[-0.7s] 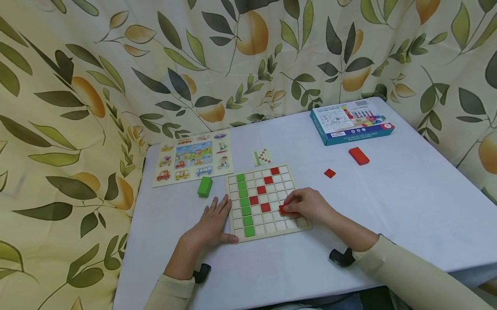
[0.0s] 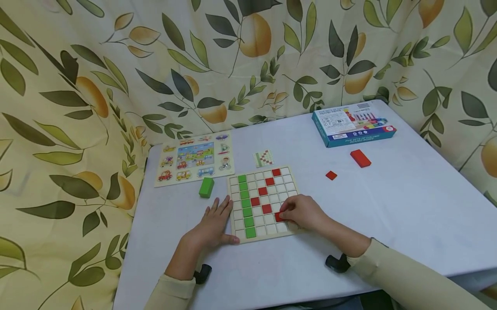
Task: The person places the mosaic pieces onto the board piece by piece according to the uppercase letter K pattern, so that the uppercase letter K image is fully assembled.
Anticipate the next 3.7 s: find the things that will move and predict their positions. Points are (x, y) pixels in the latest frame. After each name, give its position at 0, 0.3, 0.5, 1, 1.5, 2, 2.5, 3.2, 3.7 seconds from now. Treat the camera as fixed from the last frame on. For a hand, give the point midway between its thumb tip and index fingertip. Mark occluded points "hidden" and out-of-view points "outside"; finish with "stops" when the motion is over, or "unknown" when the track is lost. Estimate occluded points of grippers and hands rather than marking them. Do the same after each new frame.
small red square tile: (331, 175) (331, 175) (331, 175) (330, 175) (330, 174) (329, 174) (320, 183) (303, 199) (294, 212)
right hand: (288, 214) (288, 215) (288, 213) (323, 183) (340, 175) (336, 174) (328, 182) (312, 197) (302, 209)

